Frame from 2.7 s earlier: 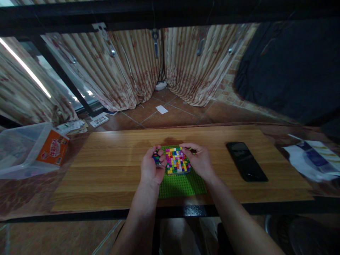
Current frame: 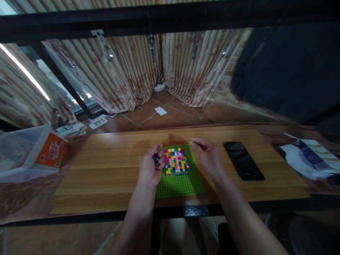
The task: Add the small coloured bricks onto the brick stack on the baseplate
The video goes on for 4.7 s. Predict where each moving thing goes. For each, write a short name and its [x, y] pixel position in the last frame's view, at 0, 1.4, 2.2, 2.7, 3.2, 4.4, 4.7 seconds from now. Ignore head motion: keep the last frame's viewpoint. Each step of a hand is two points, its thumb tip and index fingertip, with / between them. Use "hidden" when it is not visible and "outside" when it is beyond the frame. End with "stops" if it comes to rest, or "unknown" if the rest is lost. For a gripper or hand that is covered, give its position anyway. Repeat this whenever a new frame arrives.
handful of small coloured bricks: [156, 159] [158, 159] [158, 159] [158, 158] [158, 159] [162, 158] [162, 154]
small lime green brick: [191, 143] [181, 148] [180, 149] [180, 148] [180, 149] hidden hidden
left hand: [159, 147]/[161, 146] [161, 147]/[163, 147] [161, 146]/[163, 147] [161, 147]/[163, 147] [161, 146]/[163, 147] [161, 143]/[168, 148] [176, 149]/[173, 152]
right hand: [192, 143]/[189, 140] [182, 149]/[179, 146] [182, 149]/[178, 147] [183, 148]/[177, 148] [183, 148]/[177, 149] [169, 151]/[168, 149] [175, 149]/[171, 147]

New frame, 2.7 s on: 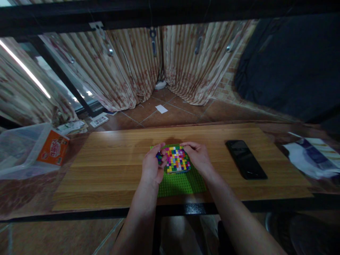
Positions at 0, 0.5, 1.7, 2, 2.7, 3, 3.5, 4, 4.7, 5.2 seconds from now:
handful of small coloured bricks: [159, 157] [159, 157] [163, 156] [163, 152] [166, 149] [167, 149] [168, 149] [157, 145] stops
left hand: [162, 145]/[164, 145] [162, 144]/[164, 145] [162, 142]/[169, 146] [177, 147]/[174, 151] [174, 145]/[172, 149] [175, 144]/[174, 151] [175, 144]/[174, 151] [166, 142]/[162, 146] [164, 142]/[159, 146] [165, 143]/[158, 145]
right hand: [184, 147]/[179, 147] [184, 147]/[178, 147] [170, 150]/[170, 147] [176, 147]/[172, 145] [176, 148]/[173, 150] [175, 149]/[173, 151] [175, 149]/[173, 153] [238, 147]/[257, 148] [229, 156]/[250, 152] [224, 153]/[244, 149]

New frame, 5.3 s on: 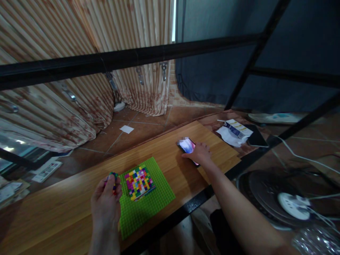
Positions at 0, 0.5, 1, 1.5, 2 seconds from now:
handful of small coloured bricks: [113, 181] [113, 182] [115, 181] [121, 178] [126, 176]
left hand: [119, 176]/[115, 179] [117, 177]/[114, 180] [120, 176]/[116, 179] [129, 174]/[127, 177] [133, 172]/[134, 174]
right hand: [183, 155]/[196, 145] [198, 157]/[203, 143] [201, 134]/[207, 132] [137, 165]/[134, 164] [134, 172]/[129, 173]

